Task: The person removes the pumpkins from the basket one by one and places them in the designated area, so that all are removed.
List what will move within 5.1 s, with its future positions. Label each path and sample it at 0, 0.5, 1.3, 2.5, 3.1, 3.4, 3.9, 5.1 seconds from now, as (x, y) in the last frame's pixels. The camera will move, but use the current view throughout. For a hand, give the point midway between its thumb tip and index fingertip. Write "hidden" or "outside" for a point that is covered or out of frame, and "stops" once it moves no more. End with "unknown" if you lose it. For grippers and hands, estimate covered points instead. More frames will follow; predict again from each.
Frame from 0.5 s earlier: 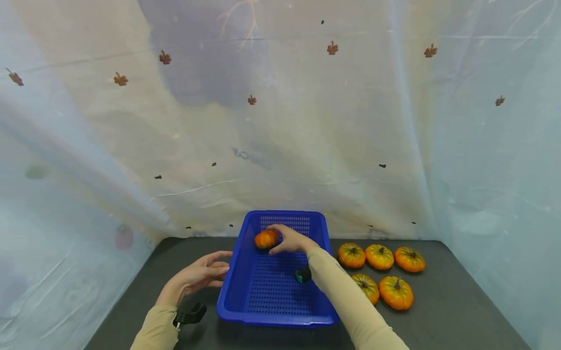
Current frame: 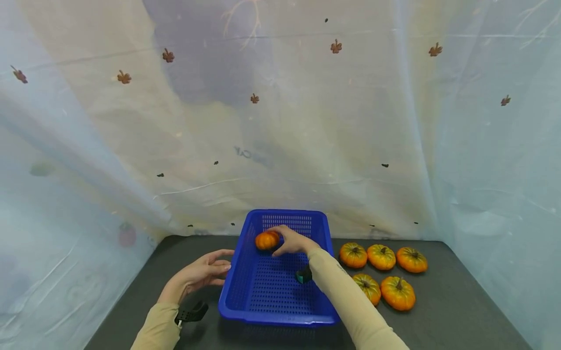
small orange pumpkin: (267, 240) (266, 246) (263, 253) (265, 254) (274, 250) (281, 242) (292, 237) (357, 238)
right hand: (266, 245) (264, 250) (260, 257) (262, 251) (269, 243) (277, 235) (290, 227) (361, 229)

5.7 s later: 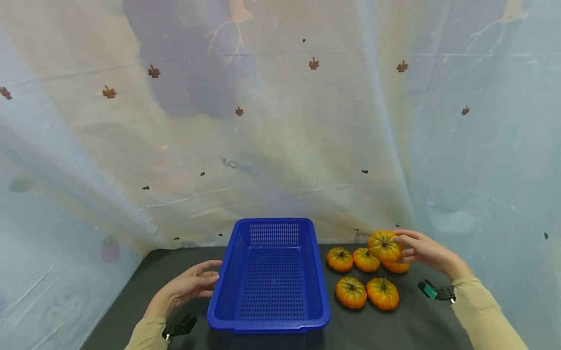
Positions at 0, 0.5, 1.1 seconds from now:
small orange pumpkin: (385, 247) (411, 270) (415, 291)
right hand: (391, 238) (416, 261) (421, 284)

